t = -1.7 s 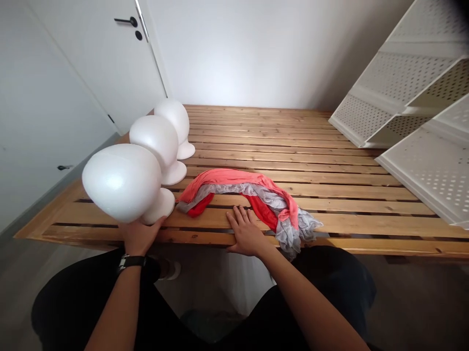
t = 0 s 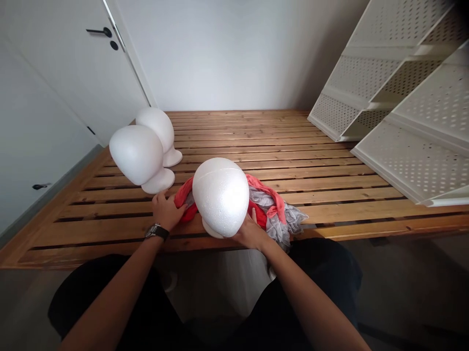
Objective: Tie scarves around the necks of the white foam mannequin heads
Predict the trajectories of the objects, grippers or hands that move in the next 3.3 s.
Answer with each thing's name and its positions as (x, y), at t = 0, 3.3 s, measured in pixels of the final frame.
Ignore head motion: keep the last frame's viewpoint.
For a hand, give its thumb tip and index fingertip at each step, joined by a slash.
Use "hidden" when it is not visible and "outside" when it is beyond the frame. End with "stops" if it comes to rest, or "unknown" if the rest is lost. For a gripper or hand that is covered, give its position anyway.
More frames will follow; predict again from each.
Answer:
coral pink scarf: (258, 185) (217, 239)
left hand: (185, 203)/(177, 196) (222, 243)/(224, 240)
right hand: (228, 237)/(227, 209) (218, 250)/(219, 250)

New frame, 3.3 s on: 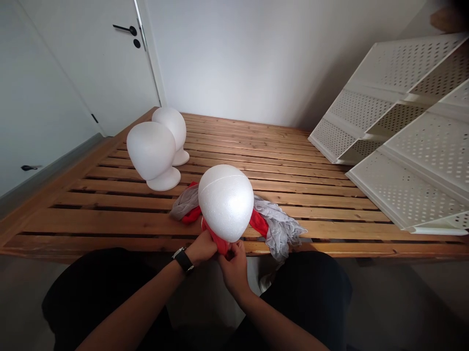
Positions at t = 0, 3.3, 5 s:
white foam mannequin head: (226, 201) (213, 200) (215, 201)
coral pink scarf: (220, 243) (215, 237) (236, 259)
left hand: (228, 247)/(229, 244) (212, 252)/(216, 254) (255, 294)/(245, 294)
right hand: (221, 254)/(222, 254) (205, 215)/(220, 178) (202, 213)/(221, 180)

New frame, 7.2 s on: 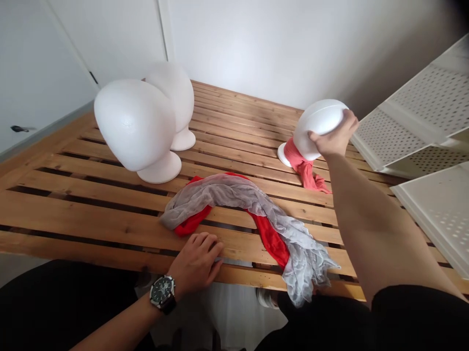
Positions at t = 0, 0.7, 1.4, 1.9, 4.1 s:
white foam mannequin head: (137, 127) (137, 127) (137, 129) (149, 130) (243, 247)
left hand: (220, 259)/(225, 249) (220, 261)/(223, 250) (156, 182)/(125, 162) (171, 165)/(156, 155) unknown
right hand: (317, 131)/(346, 112) (328, 117)/(358, 100) (256, 273)/(249, 260) (264, 265)/(255, 250) (321, 211)/(320, 184)

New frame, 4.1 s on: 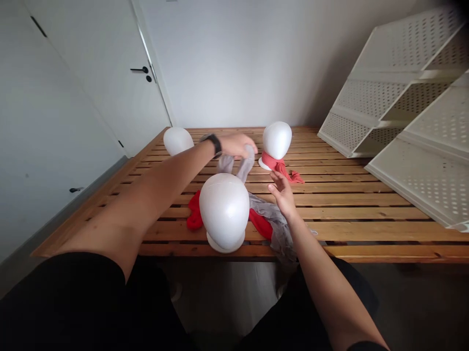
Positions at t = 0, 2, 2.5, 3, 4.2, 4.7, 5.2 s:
light gray scarf: hidden (271, 237) (250, 255) (226, 254) (207, 242) (203, 244) (201, 245)
right hand: (268, 186)/(273, 173) (234, 248)/(236, 230) unknown

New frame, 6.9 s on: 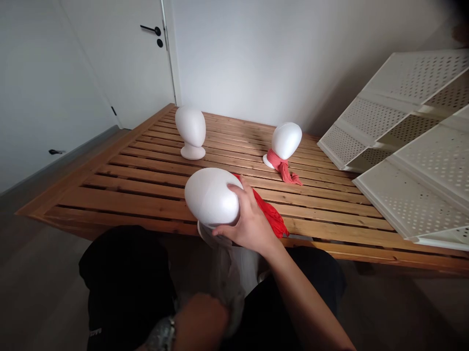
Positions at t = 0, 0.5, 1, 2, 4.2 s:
white foam mannequin head: (213, 199) (214, 201) (248, 180) (294, 155) (299, 160)
white foam mannequin head: (191, 129) (191, 129) (191, 129) (191, 129) (241, 196)
light gray scarf: hidden hidden (247, 253) (261, 173) (261, 173)
right hand: (215, 233)/(230, 185) (207, 231)/(230, 186) (242, 201)/(279, 168) (284, 157)/(314, 147) (234, 222)/(235, 207)

